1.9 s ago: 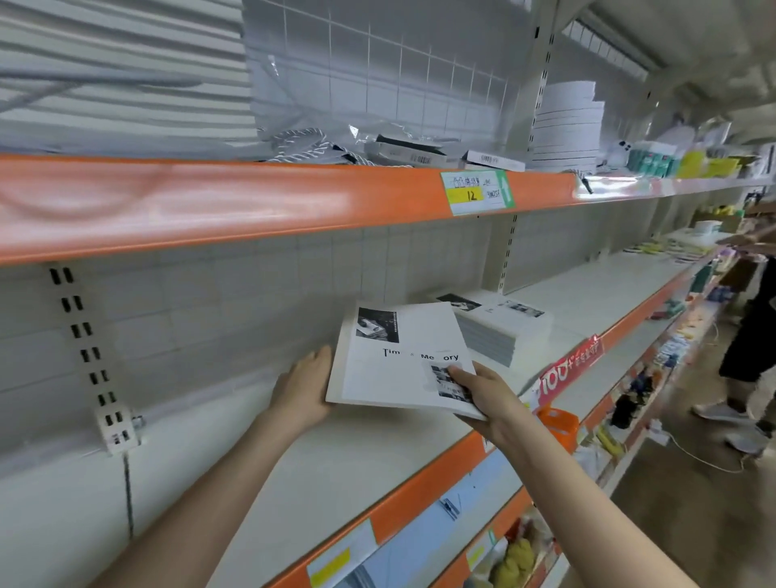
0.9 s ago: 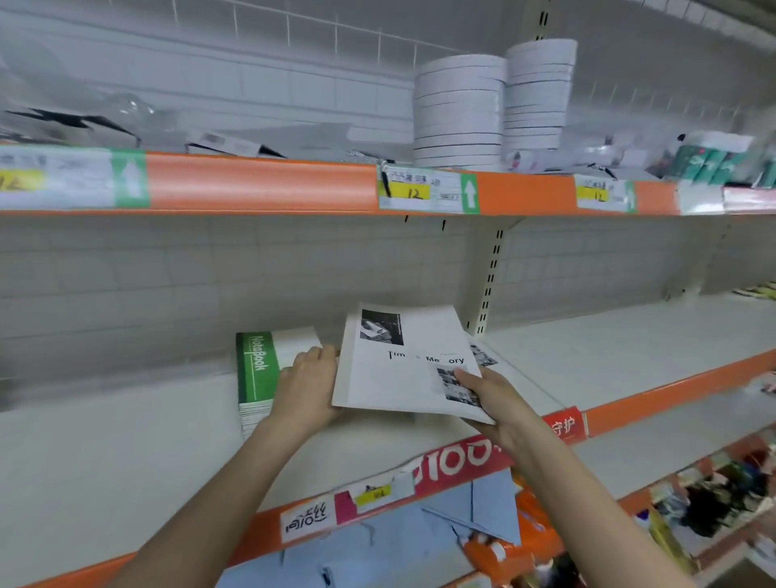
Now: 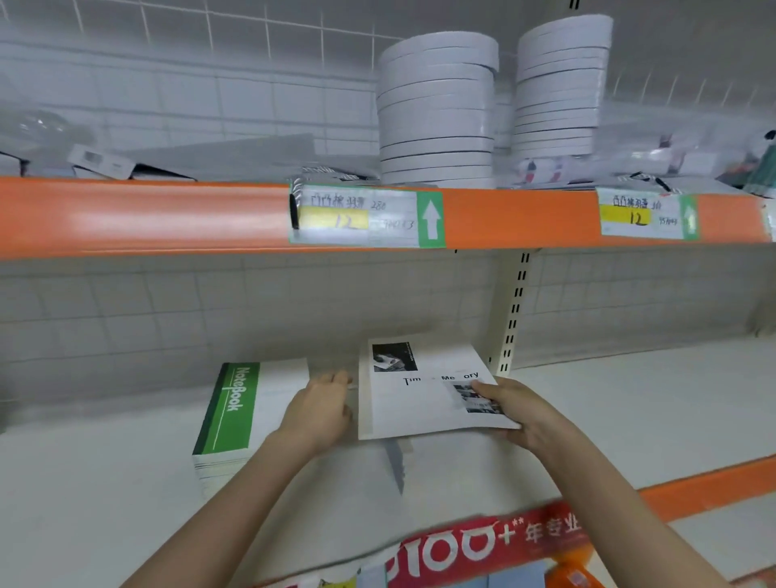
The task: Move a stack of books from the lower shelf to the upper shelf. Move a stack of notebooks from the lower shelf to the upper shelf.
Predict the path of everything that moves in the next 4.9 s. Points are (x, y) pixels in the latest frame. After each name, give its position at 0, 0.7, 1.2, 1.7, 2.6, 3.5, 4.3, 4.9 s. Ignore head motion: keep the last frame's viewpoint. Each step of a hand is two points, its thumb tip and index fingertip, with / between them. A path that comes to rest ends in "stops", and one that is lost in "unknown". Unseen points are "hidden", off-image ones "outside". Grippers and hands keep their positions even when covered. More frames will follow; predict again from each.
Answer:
white Time Memory book with two small photos: (428, 386) (458, 390) (465, 393) (454, 389) (461, 397) hidden hidden hidden
left hand: (340, 404)/(346, 377) (367, 431)/(374, 404) (398, 401)/(392, 413) (419, 406)/(387, 388) (211, 476)/(140, 446) outside unknown
right hand: (467, 385)/(461, 386) (477, 379)/(480, 382) (476, 383)/(478, 382) (474, 389)/(475, 376) (216, 470)/(217, 410) outside outside outside

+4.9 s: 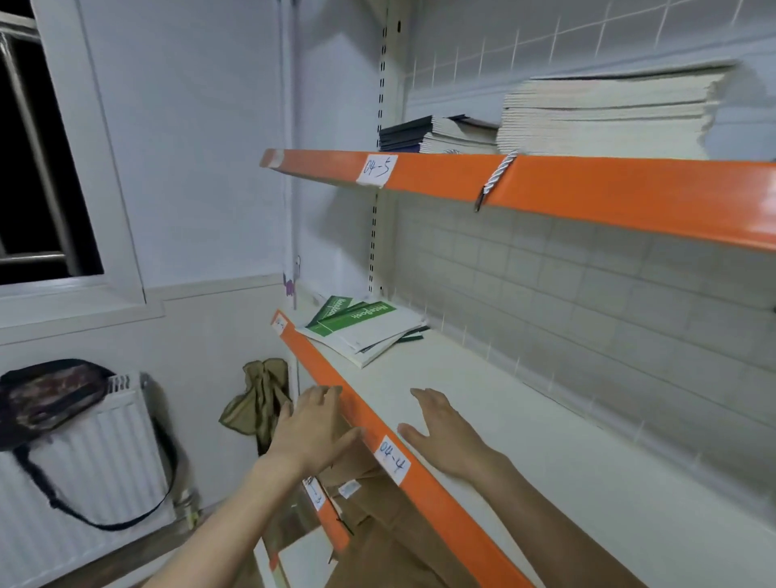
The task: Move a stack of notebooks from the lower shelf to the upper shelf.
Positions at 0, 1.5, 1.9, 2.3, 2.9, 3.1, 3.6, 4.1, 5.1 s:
bunch of green and white NoteBook notebooks: (361, 324) (382, 295) (386, 302) (375, 305) (376, 298) (368, 301) (364, 281) (372, 287) (424, 334)
left hand: (366, 422)/(342, 380) (355, 286)/(356, 285) (352, 318)/(335, 320) (344, 291)/(343, 289) (340, 310)/(330, 307) (334, 279)/(336, 278) (342, 277)/(345, 257) (344, 302)/(351, 285) (405, 323)/(414, 317)
right hand: (398, 421)/(413, 384) (391, 303)/(401, 312) (395, 311)/(394, 306) (389, 313)/(386, 309) (386, 306)/(383, 300) (384, 311)/(383, 304) (375, 295)/(372, 286) (371, 313)/(375, 301) (432, 345)/(444, 339)

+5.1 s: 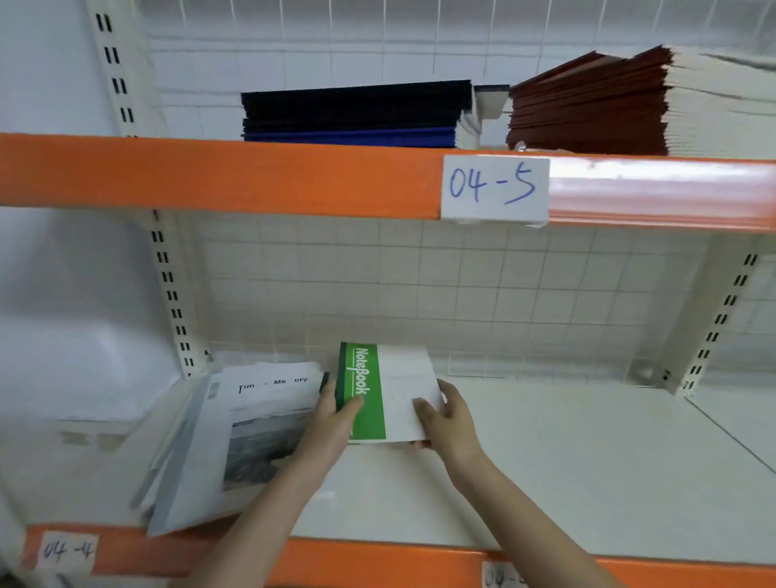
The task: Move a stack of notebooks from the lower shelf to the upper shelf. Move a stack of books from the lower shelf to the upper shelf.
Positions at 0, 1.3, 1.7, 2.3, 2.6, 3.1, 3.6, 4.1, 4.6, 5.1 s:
bunch of green and white NoteBook notebooks: (388, 392) outside outside outside outside outside outside outside outside outside
left hand: (366, 394)/(359, 377) outside outside outside outside outside outside outside outside outside
right hand: (419, 401)/(422, 385) outside outside outside outside outside outside outside outside outside

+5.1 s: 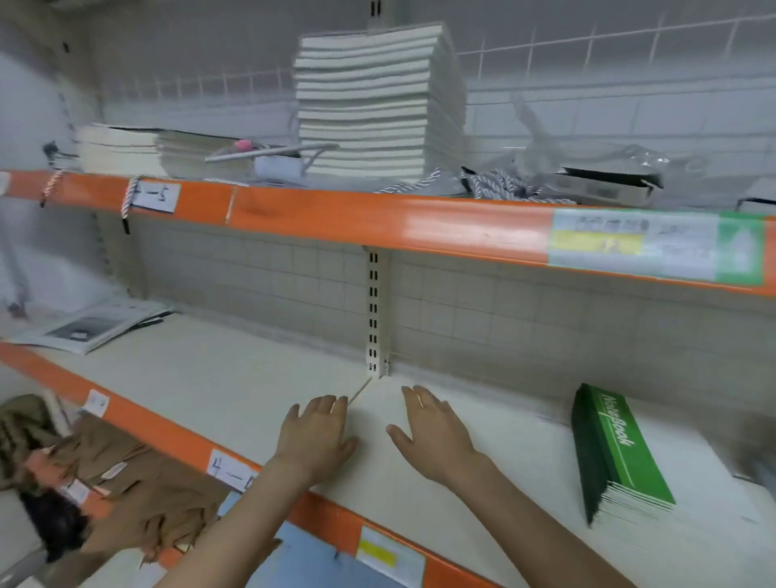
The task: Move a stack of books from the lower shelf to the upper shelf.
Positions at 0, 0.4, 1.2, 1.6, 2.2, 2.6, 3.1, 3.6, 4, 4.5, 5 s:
Time Memory book with pale blue spine and large photo: (87, 327) (87, 327) (87, 327) (87, 327) (87, 327) (89, 328) (91, 326) (83, 307) (113, 314) (143, 335) (181, 352)
left hand: (358, 430)/(345, 390) (215, 420)/(211, 384) (45, 416)/(35, 400) (33, 360)/(33, 338) (58, 328)/(60, 322) (81, 321)/(65, 322) (80, 319)/(74, 301) (70, 293)/(72, 285) (93, 311)/(105, 305) (127, 331)/(147, 310) (166, 342)/(185, 321)
right hand: (389, 419)/(404, 380) (228, 420)/(249, 380) (63, 408)/(85, 377) (58, 357)/(80, 336) (85, 336)/(104, 326) (93, 328)/(118, 325) (96, 330)/(117, 328) (96, 305)/(93, 311) (119, 317)/(120, 315) (144, 338)/(149, 337) (182, 356)/(187, 359)

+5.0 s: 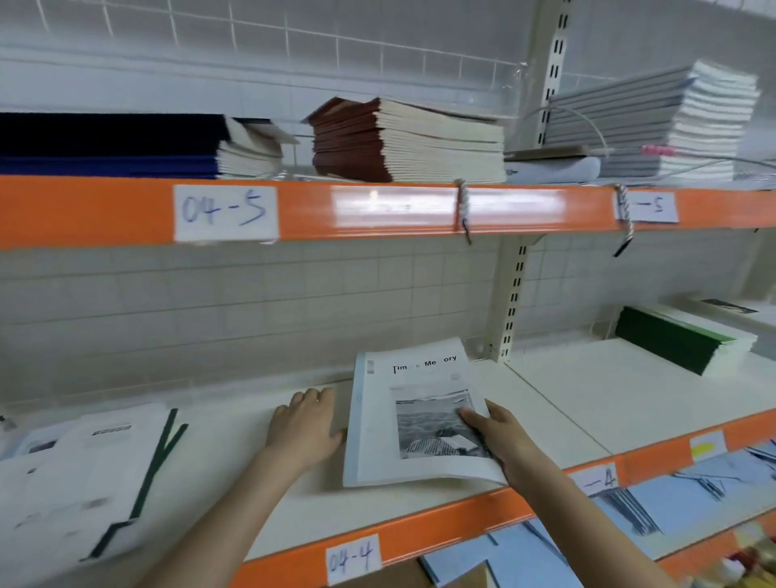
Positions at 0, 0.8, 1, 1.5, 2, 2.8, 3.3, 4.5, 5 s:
Time Memory book with pale blue spine and large photo: (420, 415) (633, 419) (671, 405) (715, 356) (751, 339) outside (773, 321) (746, 324) (752, 322)
left hand: (351, 422)/(332, 389) (568, 410)/(550, 383) (587, 400)/(585, 381) (650, 354)/(644, 339) (697, 331)/(691, 316) outside/(760, 306) (764, 325)/(750, 319) (761, 314)/(756, 328) (768, 309)/(746, 311)
right hand: (456, 412)/(449, 414) (692, 418)/(676, 419) (732, 407)/(718, 404) (773, 354)/(754, 356) outside outside outside outside outside

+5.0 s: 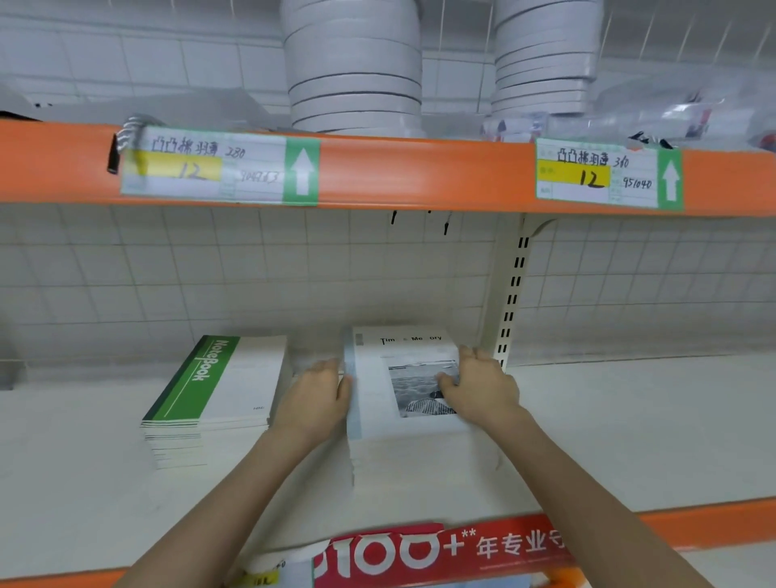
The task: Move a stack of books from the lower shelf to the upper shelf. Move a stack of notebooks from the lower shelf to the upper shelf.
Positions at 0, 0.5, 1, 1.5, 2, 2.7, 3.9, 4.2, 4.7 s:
Time Memory book with pale blue spine and large photo: (409, 382) (429, 380) (429, 380) hidden hidden hidden hidden hidden hidden
left hand: (346, 367)/(340, 364) (254, 375)/(243, 340) outside outside outside unknown
right hand: (441, 367)/(459, 348) (281, 377)/(316, 347) (6, 439)/(68, 374) outside outside outside outside outside outside

